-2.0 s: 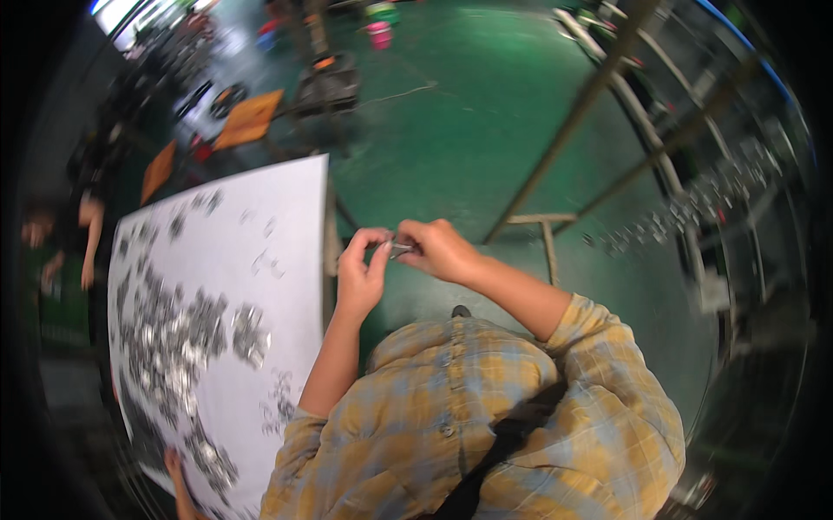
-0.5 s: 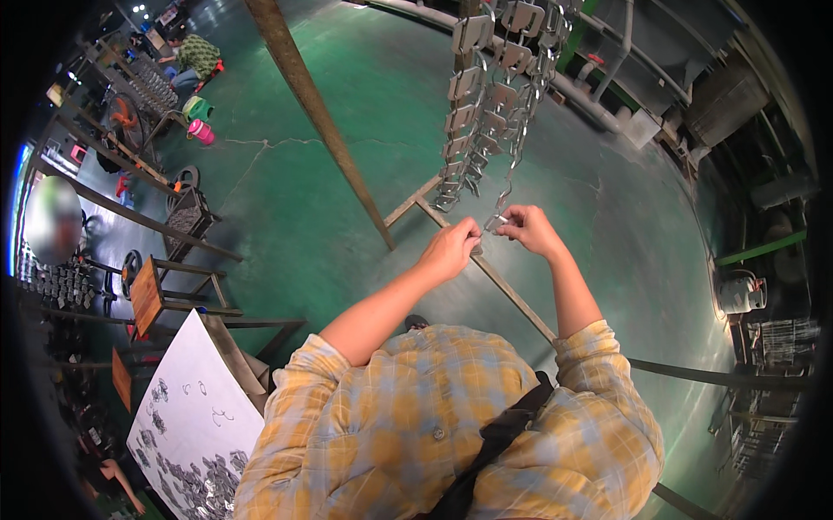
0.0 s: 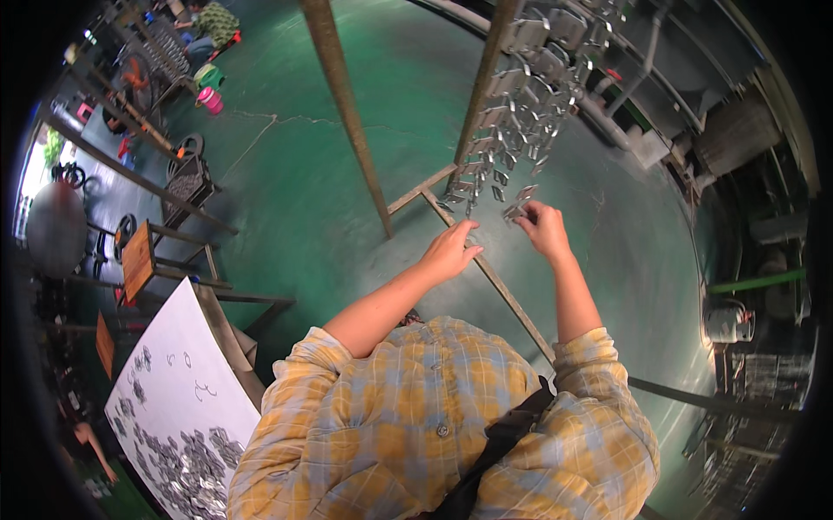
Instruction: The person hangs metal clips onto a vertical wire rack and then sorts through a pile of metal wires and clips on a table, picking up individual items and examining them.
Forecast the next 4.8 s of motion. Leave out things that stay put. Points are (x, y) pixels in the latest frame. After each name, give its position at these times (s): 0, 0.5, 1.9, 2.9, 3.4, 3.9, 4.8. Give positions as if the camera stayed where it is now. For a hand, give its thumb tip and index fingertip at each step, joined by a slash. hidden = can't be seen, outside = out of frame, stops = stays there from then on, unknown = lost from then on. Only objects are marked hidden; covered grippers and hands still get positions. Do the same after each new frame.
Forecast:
flat metal clip: hidden hidden hidden (231, 421) (241, 436) (229, 417) (333, 285)
left hand: (478, 245)/(473, 229) (376, 299)/(369, 289) (338, 518)/(336, 518) (342, 511)/(343, 514) (266, 480)/(263, 484) (233, 428)/(228, 430) (323, 287)/(316, 287)
right hand: (516, 221)/(522, 214) (512, 180)/(536, 165) (233, 402)/(227, 397) (235, 422)/(226, 416) (246, 435)/(237, 436) (230, 410)/(205, 413) (344, 300)/(345, 282)

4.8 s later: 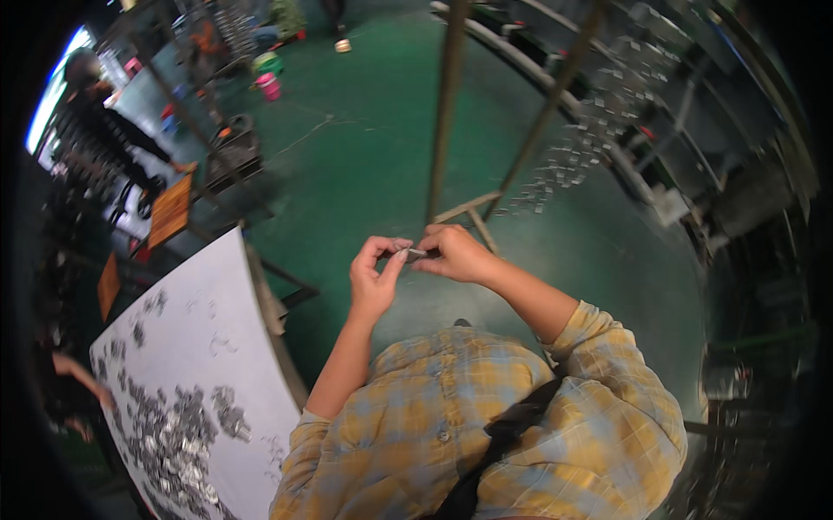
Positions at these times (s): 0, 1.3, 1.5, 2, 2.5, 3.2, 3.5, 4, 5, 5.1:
flat metal clip: (411, 253) (544, 239) (549, 235) (558, 227) hidden hidden hidden hidden hidden hidden
flat metal clip: hidden hidden hidden hidden hidden hidden hidden (242, 393) (237, 344) (248, 329)
bent wire hook: hidden hidden hidden hidden hidden hidden hidden hidden (227, 356) (235, 336)
chain of hooked metal clips: hidden (567, 186) (575, 208) (572, 208) hidden hidden hidden hidden hidden hidden
left hand: (403, 253)/(397, 251) (546, 238)/(541, 233) (555, 232)/(552, 225) (546, 236)/(545, 225) (368, 312)/(365, 309) (222, 308)/(222, 306) (222, 393)/(221, 392) (245, 431)/(246, 432) (235, 357)/(232, 358) (244, 341)/(241, 341)
right hand: (418, 270)/(419, 255) (557, 198)/(560, 195) (563, 220)/(568, 221) (568, 217)/(576, 214) (574, 188)/(583, 178) (464, 259)/(466, 247) (332, 335)/(322, 323) (254, 395)/(237, 389) (243, 344)/(245, 339) (256, 330)/(257, 325)

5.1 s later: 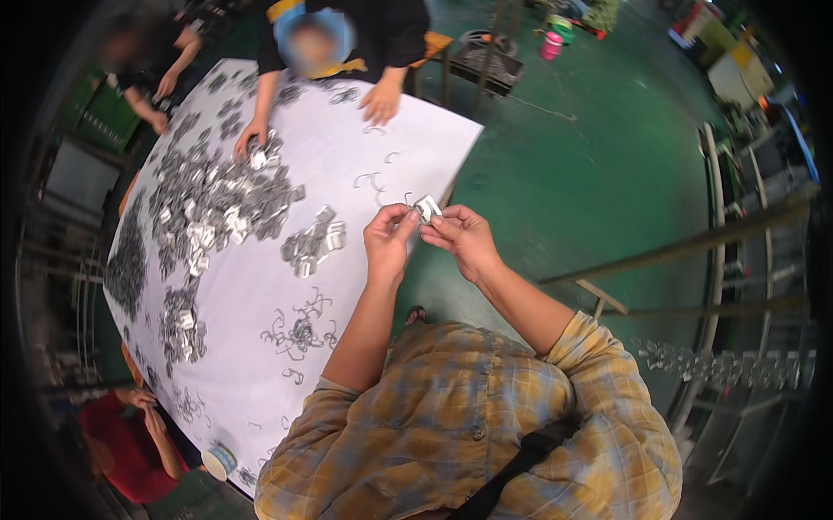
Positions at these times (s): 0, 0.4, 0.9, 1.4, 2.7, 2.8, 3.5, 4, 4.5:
flat metal clip: (427, 209) (574, 263) (640, 347) (635, 367) (641, 383) (643, 383) hidden hidden hidden
bent wire hook: (410, 201) (564, 240) (644, 333) (640, 355) hidden hidden hidden hidden hidden
chain of hooked metal clips: hidden hidden hidden (683, 357) (660, 391) (660, 388) hidden hidden hidden
left hand: (414, 214)/(410, 210) (562, 251)/(560, 248) (641, 339)/(640, 335) (637, 363)/(637, 359) (638, 382)/(644, 378) (635, 382)/(645, 376) (541, 323)/(542, 317) (340, 310)/(340, 305) (327, 307)/(327, 305)
right hand: (434, 218)/(437, 215) (575, 273)/(576, 270) (660, 374)/(657, 375) (673, 359)/(678, 358) (651, 392)/(653, 392) (654, 389)/(656, 389) (636, 378)/(644, 380) (558, 300)/(562, 288) (376, 239)/(372, 223)

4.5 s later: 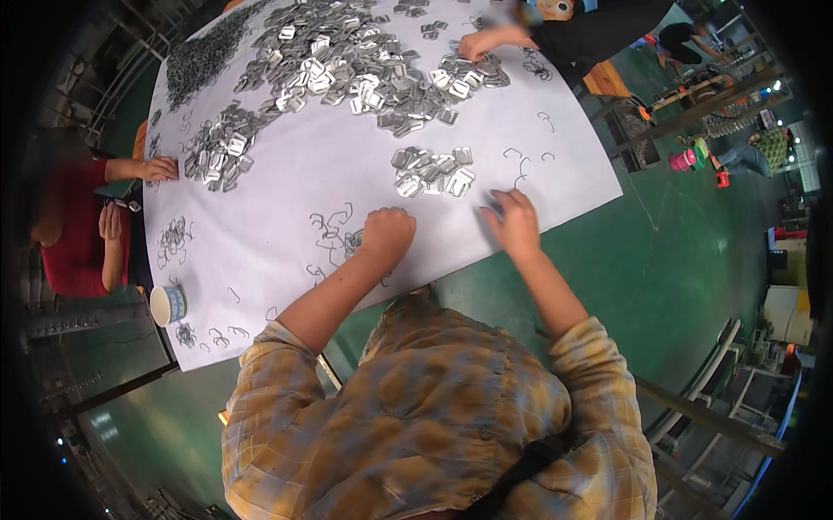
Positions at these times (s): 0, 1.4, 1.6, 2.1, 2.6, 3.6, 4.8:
flat metal clip: hidden (595, 354) (603, 390) (605, 442) (588, 457) (563, 475) hidden
bent wire hook: hidden (607, 331) (618, 378) (614, 435) (598, 451) hidden hidden
chain of hooked metal clips: hidden hidden hidden hidden (594, 491) (572, 485) hidden
left hand: (396, 233)/(396, 232) (600, 339)/(599, 338) (610, 384)/(611, 382) (607, 439)/(607, 438) (589, 453)/(589, 451) (565, 476)/(569, 474) (502, 349)/(503, 337)
right hand: (488, 213)/(496, 196) (594, 362)/(594, 362) (590, 397)/(592, 393) (563, 485)/(565, 487) (591, 483)/(598, 487) (562, 483)/(571, 482) (517, 440)/(519, 439)

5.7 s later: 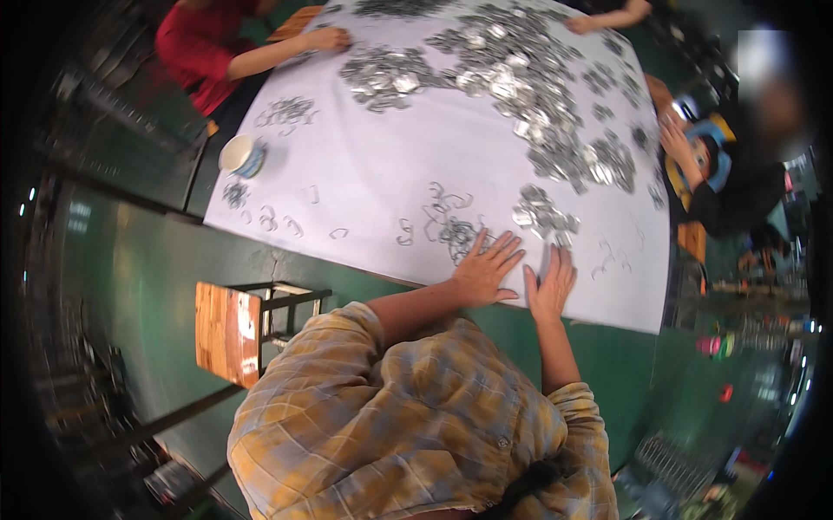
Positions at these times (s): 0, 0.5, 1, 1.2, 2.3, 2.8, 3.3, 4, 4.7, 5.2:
small bunch of wire hooks: (453, 233) (453, 233) (423, 212) (429, 208) (429, 208) (429, 208) (429, 208) (429, 216) (428, 216) (415, 220)
handful of metal clips: (456, 81) (456, 81) (456, 81) (456, 81) (517, 120) (495, 146) stops
small pile of metal clips: (387, 78) (387, 78) (387, 78) (387, 78) (387, 78) (382, 78) (387, 103) stops
left hand: (515, 297)/(521, 252) (499, 243)/(484, 199) (484, 219)/(469, 177) (522, 233)/(519, 191) (527, 127)/(520, 104) (453, 83)/(443, 64) (406, 99)/(397, 84) (423, 194)/(433, 179) (444, 225)/(447, 216) (434, 223)/(432, 218)
right hand: (528, 270)/(554, 248) (522, 262)/(548, 238) (516, 266)/(546, 243) (515, 270)/(548, 245) (521, 240)/(570, 215) unknown

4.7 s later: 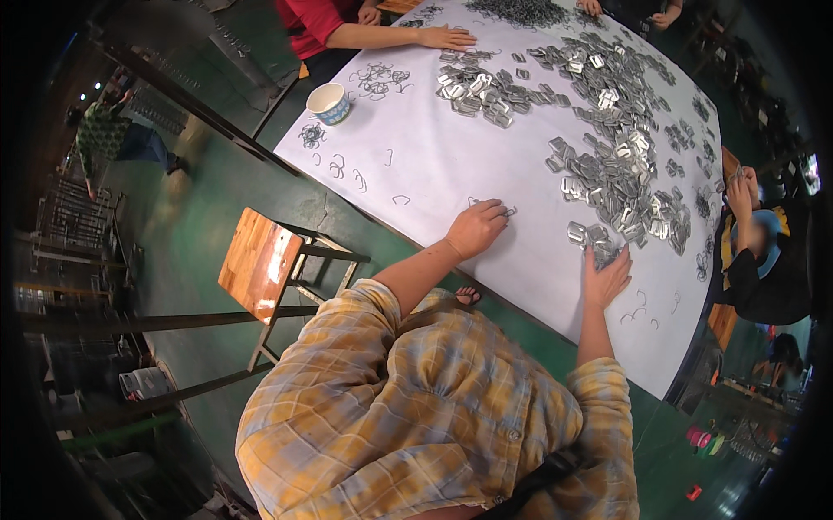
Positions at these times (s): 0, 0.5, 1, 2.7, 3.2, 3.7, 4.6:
small bunch of wire hooks: (492, 212) (478, 212) (469, 217) hidden hidden hidden hidden
left hand: (503, 227)/(508, 220) (494, 222)/(494, 217) (489, 142)/(486, 135) (524, 41)/(526, 39) (494, 34)/(494, 27) (519, 36)/(501, 14) (492, 15)/(498, 15)
right hand: (589, 250)/(628, 247) (593, 252)/(628, 250) (528, 188)/(554, 169) (522, 199)/(551, 182) unknown

